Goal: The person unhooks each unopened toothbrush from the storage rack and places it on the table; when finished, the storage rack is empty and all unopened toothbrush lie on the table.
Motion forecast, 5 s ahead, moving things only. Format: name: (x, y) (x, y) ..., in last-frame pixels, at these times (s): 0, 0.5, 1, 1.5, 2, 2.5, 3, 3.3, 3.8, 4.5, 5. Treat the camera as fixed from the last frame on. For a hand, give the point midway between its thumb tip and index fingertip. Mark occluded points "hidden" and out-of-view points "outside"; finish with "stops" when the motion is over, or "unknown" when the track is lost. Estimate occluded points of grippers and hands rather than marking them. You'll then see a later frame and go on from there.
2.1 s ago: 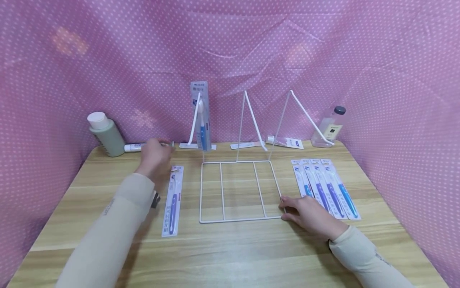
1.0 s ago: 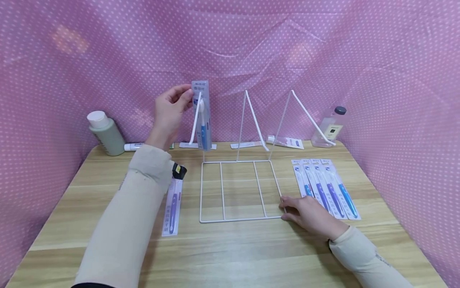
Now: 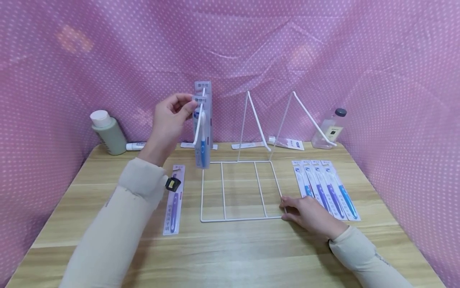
packaged blue toothbrush: (202, 133) (198, 151) (196, 167) (192, 176) (168, 180) (159, 181) (157, 187) (157, 193) (158, 198) stops
left hand: (193, 101) (191, 116) (190, 131) (187, 135) (161, 132) (152, 140) (152, 151) (155, 158) (158, 165) stops

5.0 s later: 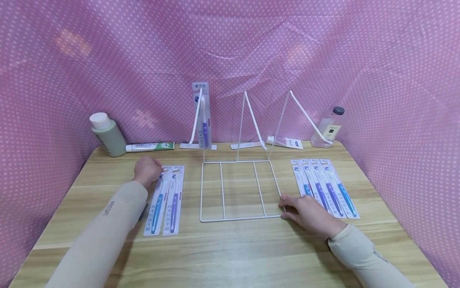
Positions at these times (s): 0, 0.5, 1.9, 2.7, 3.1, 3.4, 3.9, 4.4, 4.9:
packaged purple toothbrush: (203, 117) (203, 117) (203, 116) (203, 127) (198, 139) (197, 152) (196, 173) (166, 166) (142, 184)
left hand: (158, 169) (156, 138) (194, 91) (194, 101) (189, 114) (187, 126) (185, 142) (151, 126) (138, 152)

